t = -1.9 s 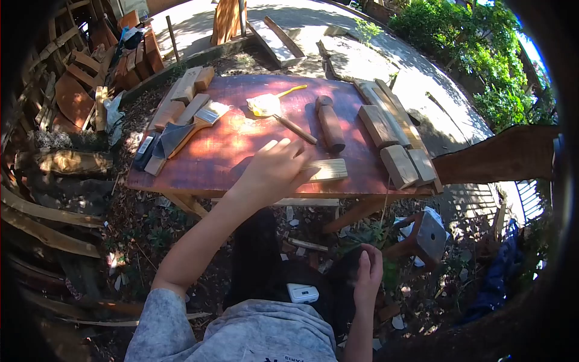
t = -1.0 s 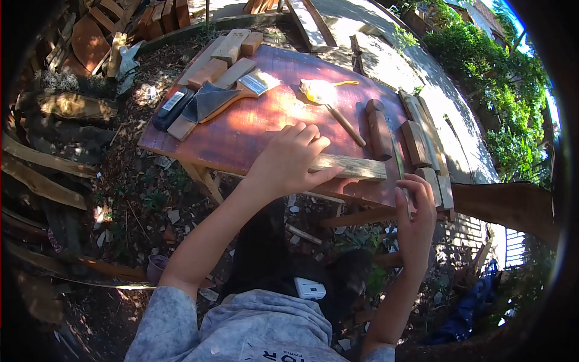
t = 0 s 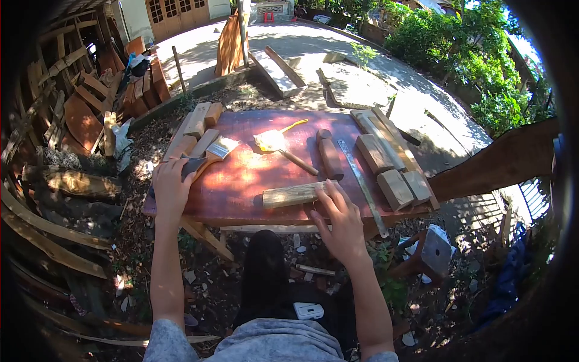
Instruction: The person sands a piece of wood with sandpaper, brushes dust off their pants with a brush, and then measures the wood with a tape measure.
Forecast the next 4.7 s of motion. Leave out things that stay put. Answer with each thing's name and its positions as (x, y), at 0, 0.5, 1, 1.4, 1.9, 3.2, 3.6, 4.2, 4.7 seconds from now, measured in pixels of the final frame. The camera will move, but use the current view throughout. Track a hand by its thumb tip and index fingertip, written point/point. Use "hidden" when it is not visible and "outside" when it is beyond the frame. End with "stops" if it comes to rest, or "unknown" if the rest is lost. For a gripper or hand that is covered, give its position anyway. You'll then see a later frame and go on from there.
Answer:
pale rectangular wood block: (299, 194) (302, 195) (302, 195) (302, 195) (302, 195) (324, 213) stops
dark folded sandpaper: (190, 167) (335, 224) (378, 240) (360, 242) (364, 246) (367, 218) (368, 220) (369, 206) (366, 226)
left hand: (191, 172)/(183, 158) (312, 229)/(319, 223) outside outside (318, 238)/(316, 218) (344, 224)/(339, 204) stops
right hand: (314, 214)/(321, 189) (314, 237)/(315, 212) (382, 237)/(375, 228) (364, 239)/(367, 226) (359, 245)/(365, 232) (366, 208)/(373, 195) (364, 212)/(367, 201) (367, 201)/(369, 191) (364, 210)/(366, 200)

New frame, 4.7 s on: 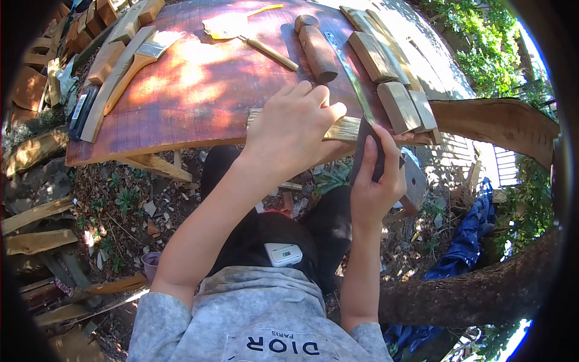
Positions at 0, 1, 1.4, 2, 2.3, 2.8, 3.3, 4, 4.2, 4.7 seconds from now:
pale rectangular wood block: (306, 124) (308, 120) (310, 120) (311, 119) (310, 119) (310, 119) (310, 119) (312, 119) (313, 117) (319, 119)
dark folded sandpaper: (370, 153) (367, 147) (375, 119) (374, 125) (374, 125) (366, 144) (375, 115) (379, 120) (374, 142) (364, 185)
right hand: (374, 131)/(378, 118) (368, 133)/(374, 120) (373, 108)/(378, 94) (374, 113)/(378, 98) (375, 116)/(379, 103) (371, 130)/(375, 115) (376, 104)/(379, 89) (381, 108)/(386, 95) (374, 124)/(378, 114) (363, 173)/(373, 162)

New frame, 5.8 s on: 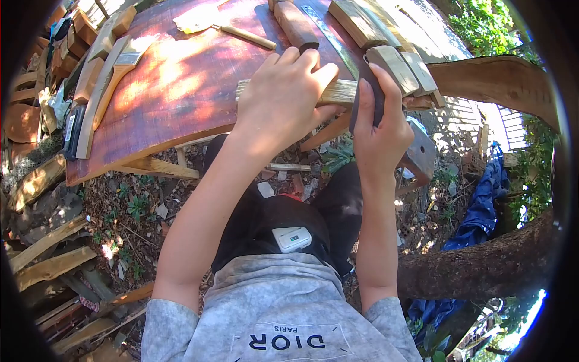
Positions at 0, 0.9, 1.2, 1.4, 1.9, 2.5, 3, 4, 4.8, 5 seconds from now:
dark folded sandpaper: (367, 106) (372, 136) (376, 87) (374, 86) (377, 99) (372, 95) (369, 101) (371, 97) (350, 131) (370, 140)
right hand: (364, 86)/(373, 67) (368, 124)/(380, 109) (375, 73)/(383, 56) (371, 74)/(380, 58) (376, 87)/(384, 69) (371, 80)/(375, 67) (370, 86)/(375, 73) (373, 81)/(378, 66) (355, 136)/(359, 119) (368, 130)/(376, 112)

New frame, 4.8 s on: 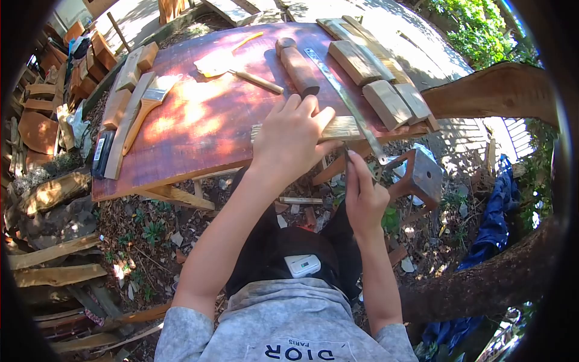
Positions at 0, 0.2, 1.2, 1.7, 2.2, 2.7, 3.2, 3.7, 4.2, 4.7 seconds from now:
dark folded sandpaper: (347, 163) (365, 169) (346, 121) (349, 144) (348, 114) (365, 143) (355, 189) (364, 202) (358, 209) (350, 210)
left hand: (334, 145)/(326, 115) (333, 146)/(326, 115) (326, 144)/(322, 120) (327, 141)/(322, 117) (329, 143)/(321, 116) (330, 143)/(320, 118) (334, 146)/(321, 118) (326, 132)/(322, 107) (319, 138)/(326, 105) (329, 134)/(327, 93)
right hand: (353, 167)/(355, 152) (363, 161)/(368, 145) (348, 119)/(346, 104) (349, 145)/(347, 128) (349, 113)/(346, 95) (362, 135)/(367, 117) (352, 181)/(359, 167) (360, 193)/(370, 180) (352, 200)/(363, 187) (344, 201)/(353, 188)

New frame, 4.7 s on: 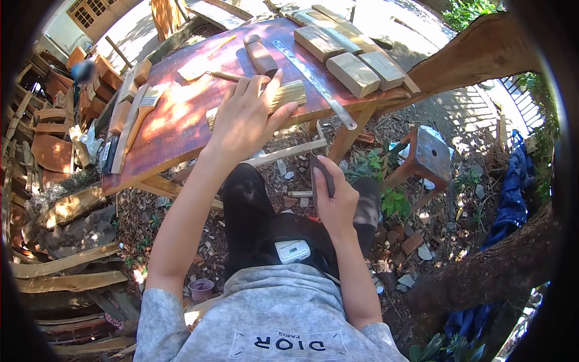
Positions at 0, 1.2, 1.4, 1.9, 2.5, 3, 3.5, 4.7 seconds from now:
pale rectangular wood block: (258, 104) (248, 107) (242, 115) (228, 122) stops
dark folded sandpaper: (322, 179) (316, 181) (304, 179) (260, 100) (259, 106) (258, 109) (251, 93) (257, 106)
left hand: (287, 107)/(278, 71) (234, 121)/(225, 104) (230, 127)/(224, 106) (242, 130)/(231, 104) stops
right hand: (316, 172)/(322, 156) (309, 175)/(314, 159) (297, 173)/(301, 156) (251, 87)/(250, 75) (252, 96)/(250, 84) (249, 98)/(247, 88) (244, 84)/(243, 75) (250, 96)/(249, 85)

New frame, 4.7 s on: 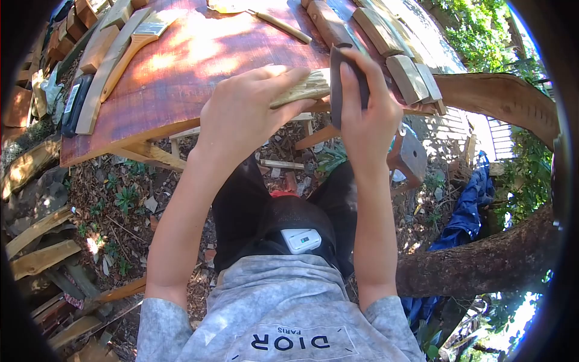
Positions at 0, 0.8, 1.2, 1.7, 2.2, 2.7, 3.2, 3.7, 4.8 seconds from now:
pale rectangular wood block: (288, 91) (289, 91) (287, 92) (297, 96) (294, 102) (318, 97) (318, 98) (315, 99) (310, 96)
dark folded sandpaper: (348, 85) (342, 100) (344, 91) (364, 122) (363, 109) (357, 161) (361, 168) (350, 158) (346, 120)
left hand: (304, 108)/(305, 71) (295, 107)/(305, 71) (296, 112)/(307, 76) (297, 115)/(311, 78) (296, 118)/(312, 81) (301, 116)/(309, 77) stops
right hand: (345, 69)/(345, 55) (343, 87)/(346, 72) (345, 77)/(348, 61) (362, 109)/(367, 93) (362, 88)/(365, 73) (353, 147)/(360, 130) (356, 157)/(364, 139) (342, 150)/(347, 128) (344, 109)/(347, 91)

